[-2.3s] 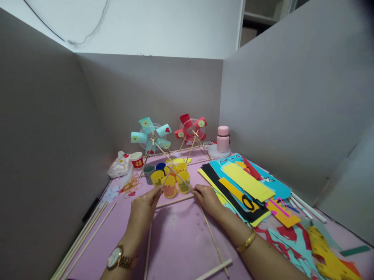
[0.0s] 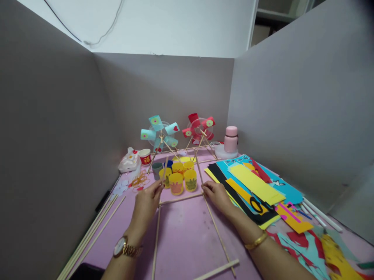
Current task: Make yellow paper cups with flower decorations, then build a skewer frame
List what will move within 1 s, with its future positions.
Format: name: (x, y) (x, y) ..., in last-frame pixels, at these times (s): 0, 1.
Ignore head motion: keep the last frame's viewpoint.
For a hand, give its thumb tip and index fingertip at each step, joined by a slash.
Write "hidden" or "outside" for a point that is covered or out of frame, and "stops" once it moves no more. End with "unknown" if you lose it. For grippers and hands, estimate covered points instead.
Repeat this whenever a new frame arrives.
wooden skewer: (164, 174) (176, 195)
wooden skewer: (200, 174) (191, 184)
left hand: (163, 185)/(165, 180) (179, 194)/(184, 188)
right hand: (203, 186)/(201, 192) (192, 201)/(193, 214)

